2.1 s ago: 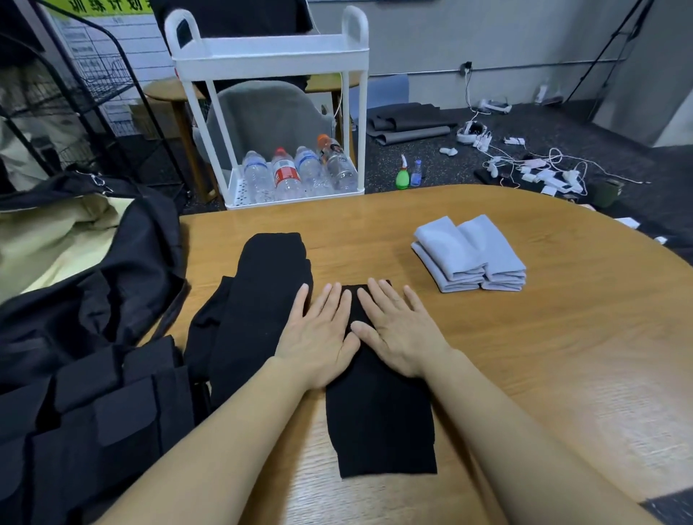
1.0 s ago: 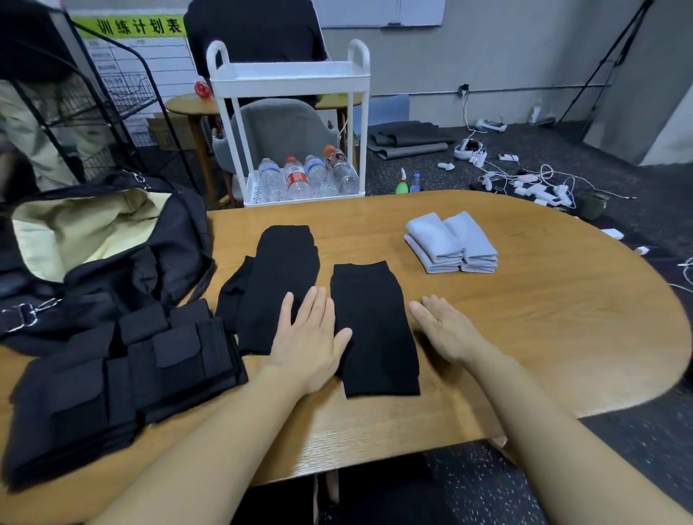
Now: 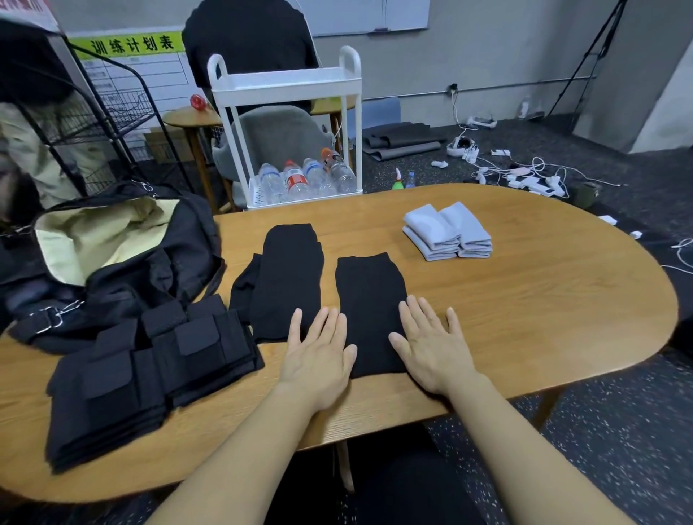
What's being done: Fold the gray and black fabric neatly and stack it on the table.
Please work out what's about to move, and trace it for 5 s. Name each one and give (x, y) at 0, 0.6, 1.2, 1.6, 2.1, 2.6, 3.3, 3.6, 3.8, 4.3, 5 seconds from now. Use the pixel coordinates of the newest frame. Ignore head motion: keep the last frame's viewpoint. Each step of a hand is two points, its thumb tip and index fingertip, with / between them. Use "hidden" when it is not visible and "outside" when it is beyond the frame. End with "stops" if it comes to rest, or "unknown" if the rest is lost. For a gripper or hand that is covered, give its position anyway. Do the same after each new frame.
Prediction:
black fabric sleeve: (371, 313) (376, 310) (374, 295) (371, 297) (371, 297) (373, 297) (373, 294) (371, 294) (383, 297) (389, 304) (385, 303)
left hand: (352, 340)/(340, 308) (368, 366)/(377, 354) (354, 326)/(350, 346) (345, 314)/(342, 301) (345, 318)/(354, 316) (355, 348)/(352, 304) (373, 326)/(360, 297) (367, 314)/(358, 292) (367, 321)/(364, 296) (373, 302)/(370, 281) (374, 300)/(371, 290)
right hand: (395, 329)/(404, 299) (409, 370)/(399, 342) (400, 326)/(399, 330) (399, 305)/(400, 316) (398, 302)/(410, 308) (424, 303)/(414, 308) (389, 342)/(398, 337) (381, 347)/(387, 349) (375, 359)/(382, 351) (404, 297)/(396, 293) (412, 315)/(413, 307)

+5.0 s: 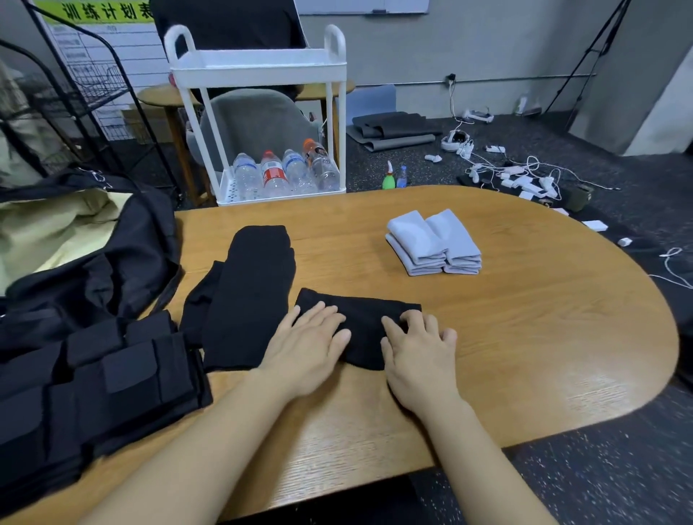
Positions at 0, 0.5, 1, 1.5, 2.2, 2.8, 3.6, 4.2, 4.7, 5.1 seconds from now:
black fabric sleeve: (360, 328) (356, 336) (345, 329) (345, 342) (342, 346) (339, 329) (337, 330) (337, 330) (334, 324) (337, 325)
left hand: (346, 326)/(345, 310) (341, 340)/(345, 313) (354, 364)/(346, 339) (329, 363)/(334, 338) (319, 389)/(326, 390) (313, 327)/(313, 339) (302, 348)/(313, 323) (339, 383)/(319, 330) (322, 354)/(308, 370) (339, 377)/(345, 320)
right hand: (390, 343)/(391, 331) (386, 339)/(381, 332) (370, 330)/(365, 319) (369, 369)/(380, 358) (384, 404)/(361, 357) (369, 324)/(374, 332) (397, 330)/(385, 317) (367, 372)/(370, 321) (364, 377)/(346, 334) (357, 352)/(340, 324)

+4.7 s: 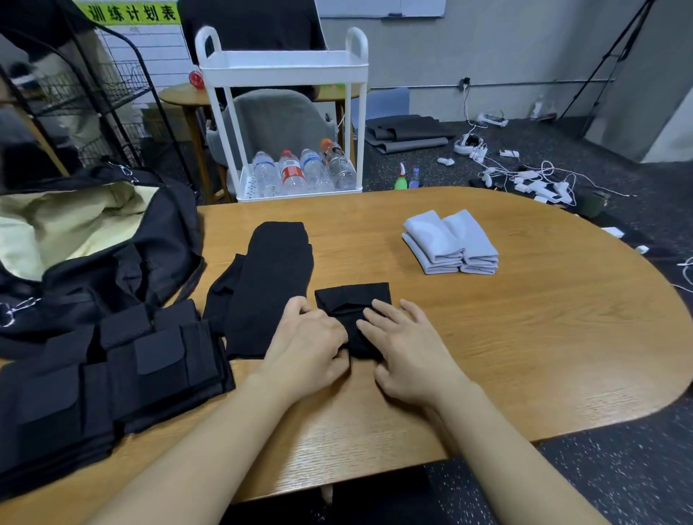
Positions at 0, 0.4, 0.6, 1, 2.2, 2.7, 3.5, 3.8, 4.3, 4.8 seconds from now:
black fabric sleeve: (353, 316) (355, 317) (355, 319) (354, 299) (351, 298) (354, 304) (379, 277) (390, 255) (396, 250) (394, 252)
left hand: (341, 344)/(327, 360) (357, 367)/(363, 313) (341, 344)/(353, 321) (326, 288)/(305, 303) (351, 321)/(339, 281) (344, 322)/(320, 288) (365, 279)/(364, 268) (375, 248)/(377, 247) (388, 244)/(386, 240) (267, 235)/(273, 225)
right hand: (381, 368)/(364, 326) (375, 344)/(358, 317) (389, 341)/(363, 314) (376, 290)/(380, 298) (355, 316)/(349, 284) (371, 313)/(381, 282) (386, 311)/(387, 297) (383, 288)/(390, 275) (389, 280)/(398, 266) (349, 316)/(354, 291)

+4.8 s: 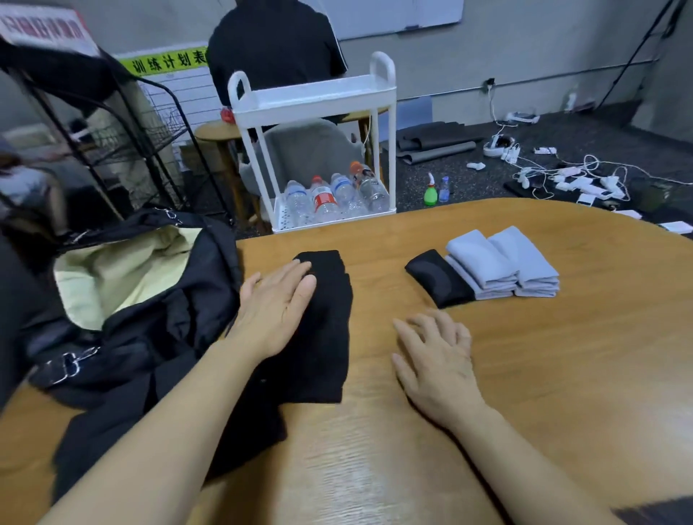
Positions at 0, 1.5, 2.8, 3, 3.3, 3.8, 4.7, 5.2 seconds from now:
black fabric sleeve: (310, 325) (402, 376) (417, 402) (417, 402) (417, 402) (410, 403) (405, 377) (403, 373)
left hand: (307, 279)/(310, 262) (416, 396)/(397, 350) (411, 367)/(380, 312) (410, 372)/(367, 315) (397, 371)/(359, 317) (429, 517)/(413, 465) (385, 393)/(381, 414) (378, 391)/(365, 394)
right hand: (397, 356)/(399, 327) (416, 396)/(403, 362) (394, 346)/(390, 307) (402, 344)/(404, 306) (422, 355)/(429, 315) (443, 421)/(432, 382) (433, 388)/(433, 388) (443, 384)/(451, 376)

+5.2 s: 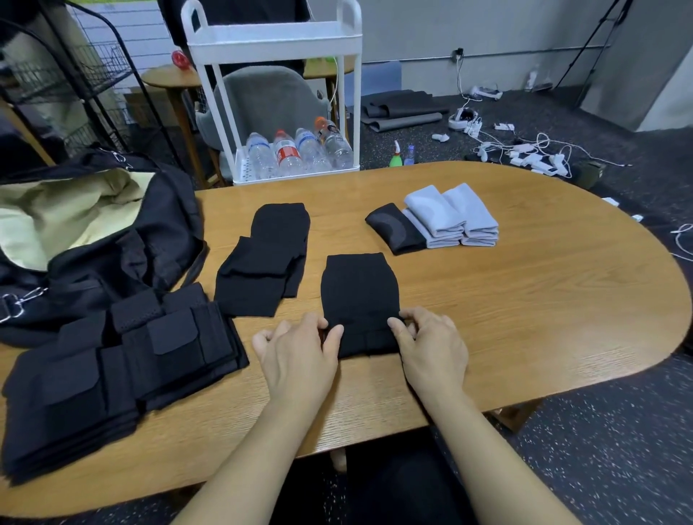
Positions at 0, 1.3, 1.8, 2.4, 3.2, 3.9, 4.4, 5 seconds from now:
black fabric sleeve: (361, 304) (364, 308) (372, 307) (366, 294) (378, 309) (386, 319) (380, 322) (366, 330)
left hand: (337, 319)/(326, 324) (359, 353)/(337, 309) (342, 325)/(320, 289) (394, 314)/(373, 299) (384, 343)/(381, 320) (372, 339)/(369, 339) (367, 349)/(374, 348) (345, 365)/(351, 361)
right hand: (395, 313)/(402, 308) (390, 363)/(395, 315) (390, 364)/(397, 341) (393, 297)/(382, 291) (401, 313)/(396, 294) (414, 345)/(417, 338) (419, 327)/(404, 313) (406, 375)/(396, 352)

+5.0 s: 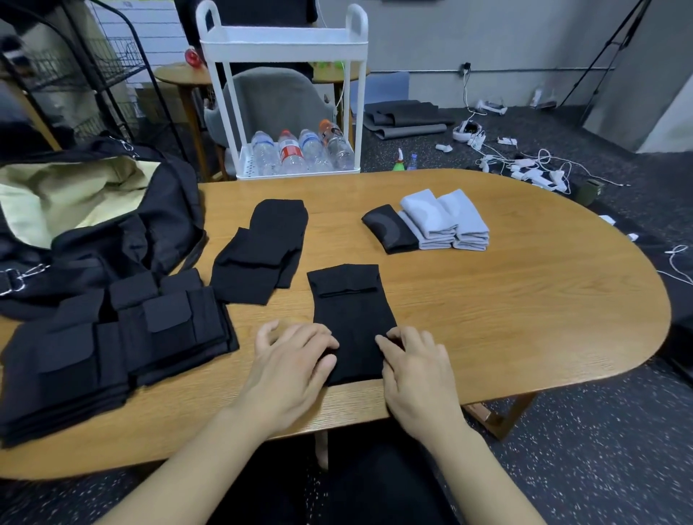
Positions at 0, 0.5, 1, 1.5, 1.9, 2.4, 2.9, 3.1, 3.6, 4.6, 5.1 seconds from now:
black fabric sleeve: (353, 320) (353, 319) (351, 298) (352, 295) (353, 295) (350, 292) (350, 292) (352, 296) (350, 296) (355, 280) (356, 277)
left hand: (330, 352)/(337, 350) (333, 369)/(339, 367) (332, 320)/(333, 327) (335, 290)/(323, 307) (326, 294)/(313, 304) (350, 334)/(343, 289) (338, 331)/(318, 290) (336, 350)/(339, 322) (347, 336)/(357, 305) (322, 262)/(316, 261) (339, 282)/(343, 254)
right hand: (389, 367)/(381, 345) (393, 388)/(366, 339) (369, 321)/(368, 317) (376, 296)/(383, 305) (392, 294)/(399, 299) (356, 333)/(365, 313) (384, 329)/(398, 289) (380, 333)/(374, 297) (371, 334)/(360, 315) (384, 259)/(394, 245) (373, 280)/(367, 255)

